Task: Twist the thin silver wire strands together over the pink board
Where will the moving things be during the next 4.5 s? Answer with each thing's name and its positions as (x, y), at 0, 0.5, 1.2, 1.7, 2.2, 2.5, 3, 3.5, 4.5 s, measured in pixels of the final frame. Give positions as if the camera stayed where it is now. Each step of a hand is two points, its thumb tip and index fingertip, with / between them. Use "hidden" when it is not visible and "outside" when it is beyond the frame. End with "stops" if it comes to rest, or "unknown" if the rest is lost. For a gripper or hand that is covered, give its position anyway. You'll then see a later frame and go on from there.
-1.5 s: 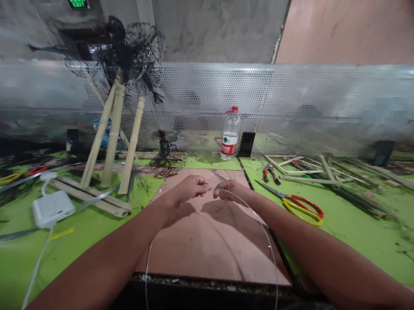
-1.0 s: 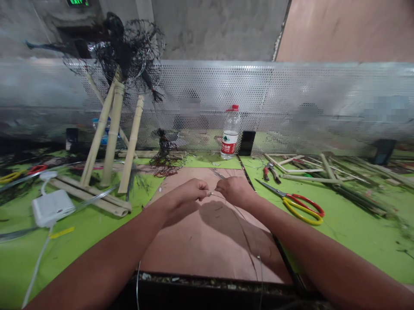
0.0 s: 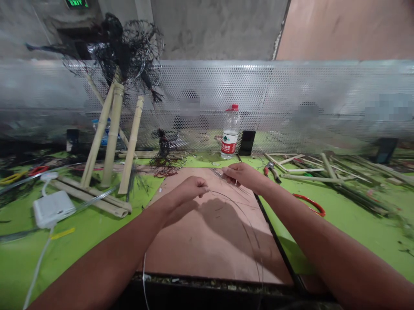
thin silver wire loop: (219, 193) (214, 196) (219, 192) (220, 196) (219, 201) (218, 201) (213, 194) (218, 198) (220, 197)
left hand: (208, 191)/(204, 195) (209, 195)/(205, 198) (210, 193)/(205, 194) (211, 195)/(206, 197) (209, 201)/(206, 203) (210, 200)/(205, 203) (207, 195)/(203, 196) (213, 196)/(206, 200) (211, 196)/(206, 198)
right hand: (221, 170)/(225, 181) (212, 196)/(218, 199) (220, 186)/(218, 193) (218, 199)/(220, 199) (214, 196)/(218, 197) (214, 192)/(220, 195) (212, 193)/(219, 200) (214, 193)/(216, 202) (218, 183)/(219, 198)

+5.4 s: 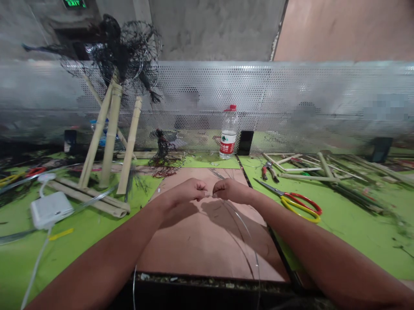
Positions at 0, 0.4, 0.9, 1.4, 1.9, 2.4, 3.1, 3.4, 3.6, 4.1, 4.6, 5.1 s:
thin silver wire loop: (216, 198) (216, 199) (216, 196) (217, 198) (212, 196) (216, 190) (215, 197) (211, 197) (207, 190) (216, 193) (218, 197) (211, 195)
left hand: (207, 197)/(201, 199) (207, 197)/(201, 200) (206, 194)/(200, 197) (210, 195)/(204, 199) (210, 195)/(206, 200) (206, 188)/(199, 191) (208, 194)/(201, 198) (205, 199)/(202, 202) (205, 194)/(199, 196) (208, 190)/(202, 194) (208, 193)/(204, 197) (205, 195)/(199, 196)
right hand: (215, 196)/(216, 198) (214, 193)/(218, 194) (214, 183)/(218, 194) (212, 194)/(214, 202) (215, 198)/(217, 201) (219, 175)/(215, 184) (212, 194)/(218, 200) (212, 199)/(217, 203) (210, 196)/(213, 199) (219, 184)/(215, 197) (213, 189)/(211, 202) (211, 200)/(215, 205)

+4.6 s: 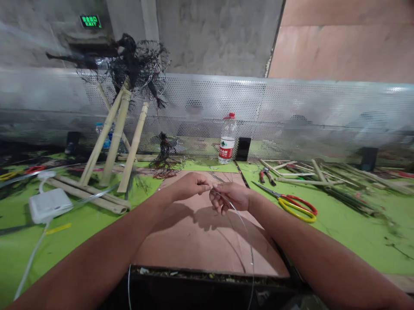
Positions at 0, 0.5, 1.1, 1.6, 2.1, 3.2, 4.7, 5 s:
thin silver wire loop: (219, 194) (212, 193) (217, 187) (218, 189) (214, 191) (210, 189) (212, 191) (219, 192)
right hand: (214, 186)/(212, 199) (211, 198)/(216, 203) (216, 187)/(211, 192) (215, 194)/(211, 195) (215, 190)/(212, 193) (210, 187)/(213, 196) (216, 193)/(216, 194) (216, 187)/(212, 195)

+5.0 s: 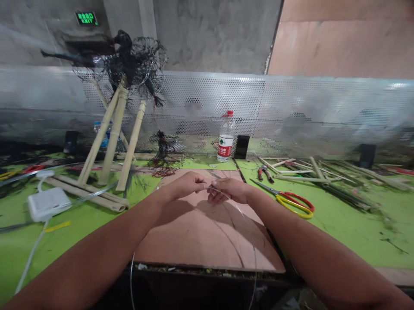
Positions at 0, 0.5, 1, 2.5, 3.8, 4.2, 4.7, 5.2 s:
right hand: (213, 184)/(210, 193) (220, 193)/(214, 194) (217, 189)/(213, 192) (212, 194)/(215, 197) (214, 189)/(218, 191) (211, 189)/(215, 192) (215, 184)/(216, 193) (211, 192)/(216, 197)

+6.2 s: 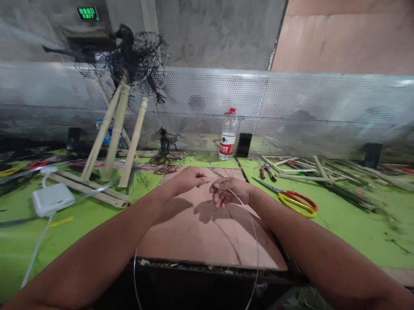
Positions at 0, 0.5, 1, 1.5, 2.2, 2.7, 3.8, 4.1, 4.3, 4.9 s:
left hand: (209, 182)/(200, 185) (208, 184)/(201, 186) (209, 186)/(205, 189) (209, 188)/(205, 192) (212, 188)/(206, 192) (213, 187)/(205, 192) (209, 179)/(202, 183) (211, 181)/(206, 186) (211, 180)/(203, 185) (212, 184)/(205, 188)
right hand: (217, 186)/(213, 192) (214, 187)/(213, 189) (217, 189)/(212, 192) (217, 185)/(217, 188) (221, 178)/(221, 185) (215, 187)/(218, 194) (216, 183)/(211, 187) (214, 186)/(213, 189) (214, 187)/(215, 190) (221, 188)/(215, 191)

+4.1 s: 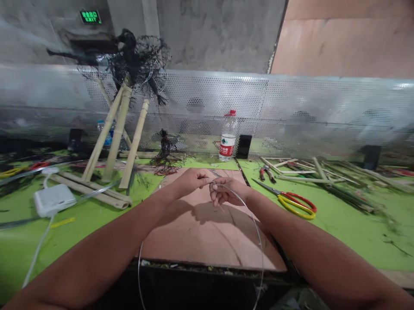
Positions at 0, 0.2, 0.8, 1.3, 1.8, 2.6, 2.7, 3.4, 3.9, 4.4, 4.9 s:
thin silver wire loop: (219, 185) (219, 185) (219, 188) (218, 191) (212, 189) (220, 191) (220, 189) (212, 190) (218, 189) (217, 191) (211, 188)
left hand: (211, 182)/(206, 187) (211, 182)/(203, 187) (212, 185)/(205, 189) (212, 190)/(206, 194) (210, 187)/(204, 191) (214, 189)/(212, 194) (214, 187)/(212, 192) (211, 188)/(204, 193) stops
right hand: (214, 187)/(213, 190) (214, 189)/(215, 192) (221, 190)/(215, 192) (217, 187)/(220, 189) (213, 189)/(218, 193) (216, 187)/(216, 195) (217, 186)/(216, 194) (213, 191)/(217, 196) (218, 176)/(217, 185) (214, 191)/(213, 194) (217, 187)/(217, 189)

